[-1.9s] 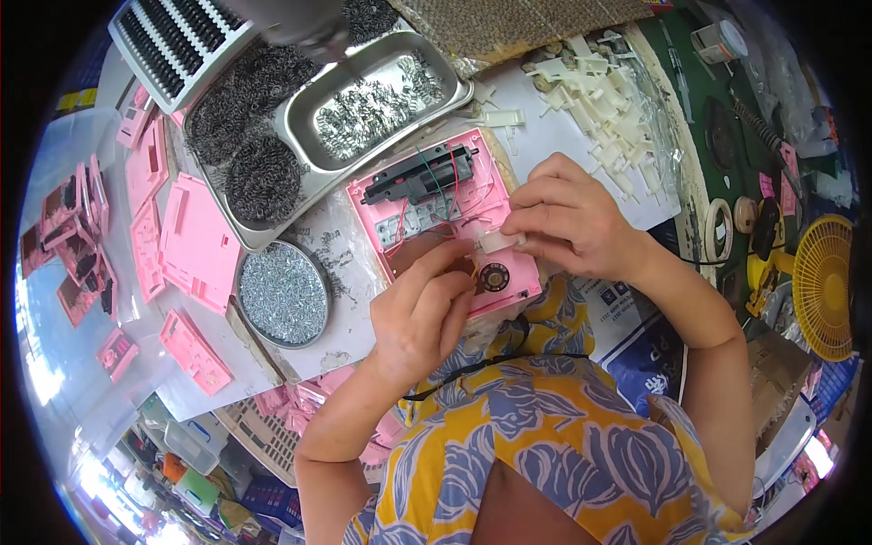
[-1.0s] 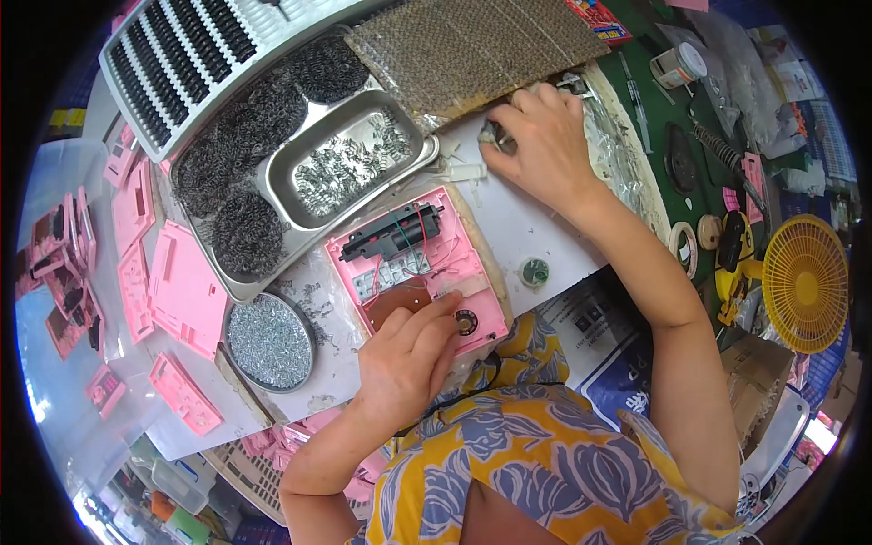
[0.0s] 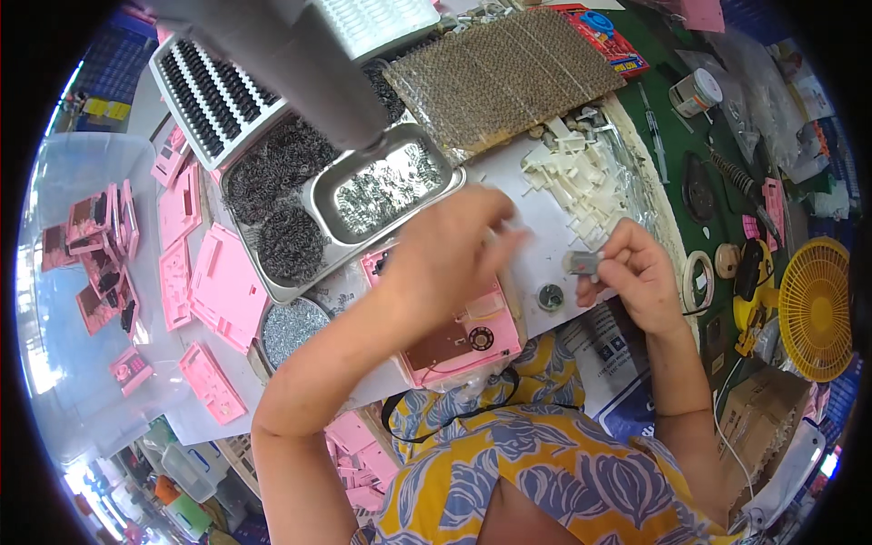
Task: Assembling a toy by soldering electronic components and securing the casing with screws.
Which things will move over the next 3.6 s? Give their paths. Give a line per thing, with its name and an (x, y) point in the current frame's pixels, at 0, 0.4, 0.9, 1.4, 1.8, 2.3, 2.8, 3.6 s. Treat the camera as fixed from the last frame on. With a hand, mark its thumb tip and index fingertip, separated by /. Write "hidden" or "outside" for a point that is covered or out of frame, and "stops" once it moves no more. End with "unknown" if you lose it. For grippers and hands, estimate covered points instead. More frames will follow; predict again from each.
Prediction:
small metal solenoid: (583, 263) (609, 258) (567, 288) (557, 294) (503, 361) (496, 360) (483, 366) (517, 323)
left hand: (514, 241)/(502, 218) (433, 150)/(431, 135) (401, 194)/(399, 184) (469, 377)/(471, 363) (493, 384)/(475, 351) (485, 377)/(472, 362) (472, 374)/(470, 364) (436, 316)/(433, 310)
right hand: (597, 271)/(603, 266) (628, 277)/(628, 271) (575, 304)/(560, 271) (562, 322)/(548, 284) (515, 384)/(487, 335) (504, 376)/(490, 339) (499, 375)/(491, 363) (527, 330)/(526, 315)

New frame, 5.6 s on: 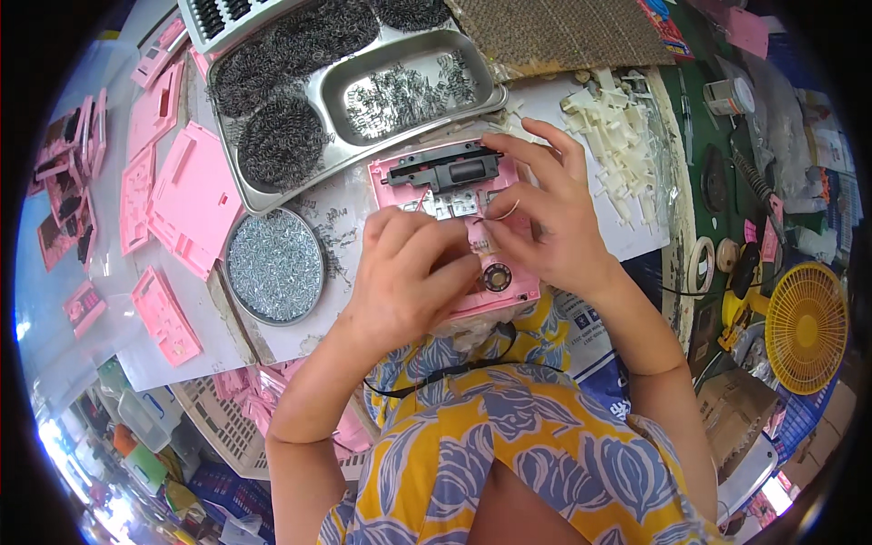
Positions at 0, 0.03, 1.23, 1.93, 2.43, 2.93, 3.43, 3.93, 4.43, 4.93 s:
black-handled soldering iron: (766, 199) (766, 199) (769, 218) (633, 262) (620, 254) (614, 262) (640, 249) (641, 243) (621, 242) (610, 243)
left hand: (460, 259)/(464, 249) (453, 262)/(455, 254) (474, 221)/(473, 212) (489, 222)/(484, 211) (490, 222)/(484, 213) (489, 221)/(485, 210) (486, 222)/(483, 212) (484, 222)/(481, 211) (490, 210)/(484, 206) (493, 209)/(482, 208)
right hand: (499, 220)/(501, 213) (500, 220)/(501, 214) (761, 205)/(763, 208) (619, 278)/(625, 252) (598, 271)/(604, 247) (589, 282)/(601, 260) (617, 276)/(631, 250) (612, 273)/(629, 249) (590, 271)/(602, 246) (578, 273)/(591, 250)

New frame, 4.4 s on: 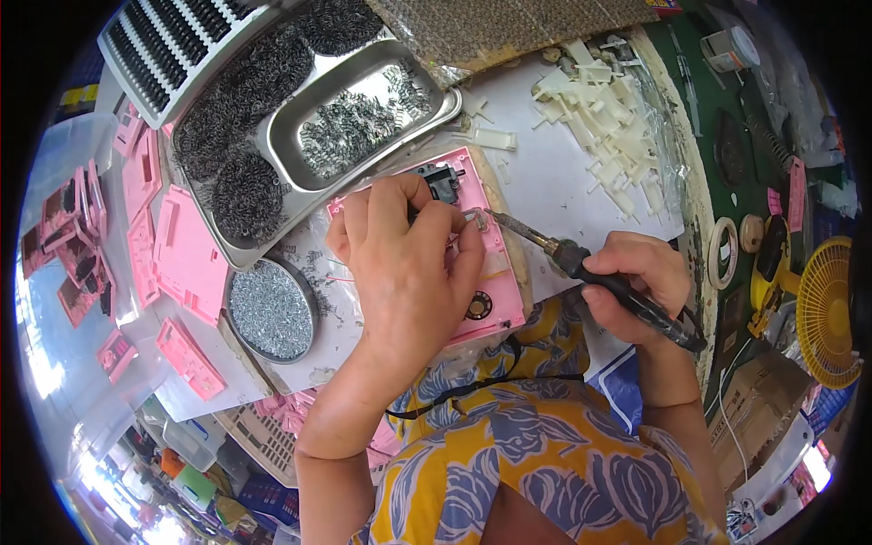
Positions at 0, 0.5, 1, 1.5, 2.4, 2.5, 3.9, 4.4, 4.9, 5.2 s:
black-handled soldering iron: (593, 272) (583, 274) (597, 277) (596, 273) (523, 217) (508, 212) (542, 276) (538, 274) (540, 270) (534, 266)
left hand: (462, 232)/(453, 231) (464, 231)/(450, 233) (464, 230)/(452, 229) (465, 229)/(449, 230) (425, 253)/(422, 245) (427, 254)/(424, 244) (410, 235)/(396, 239) stops
right hand: (580, 286)/(590, 259) (568, 289)/(577, 266) (587, 285)/(597, 272) (585, 282)/(595, 265) (501, 279)/(507, 196) (488, 275)/(489, 191) (528, 288)/(534, 265) (524, 284)/(525, 274) (529, 280)/(527, 264) (524, 280)/(521, 259)

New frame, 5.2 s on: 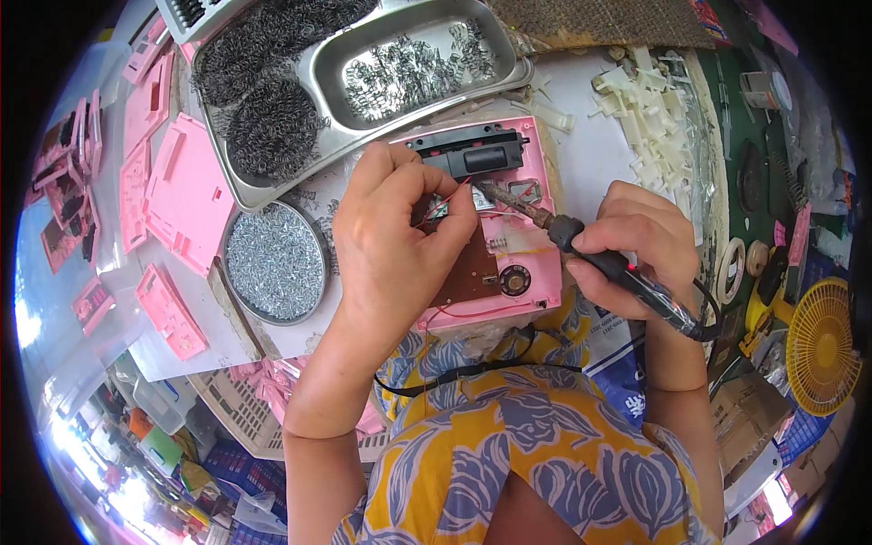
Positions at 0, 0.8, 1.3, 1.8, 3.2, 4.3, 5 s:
black-handled soldering iron: (589, 248) (603, 256) (636, 259) (696, 247) (623, 318) (638, 313) (624, 318)
left hand: (458, 194)/(444, 193) (456, 189)/(445, 187) (457, 196)/(439, 185) (508, 260)/(513, 247) (496, 278)/(495, 265) (499, 276)/(500, 265) (501, 278)/(507, 260)
right hand: (572, 260)/(581, 238) (584, 265)/(597, 244) (622, 269)/(643, 251) (657, 283)/(692, 247) (613, 328)/(616, 314) (632, 323)/(638, 302) (614, 329)/(619, 309)

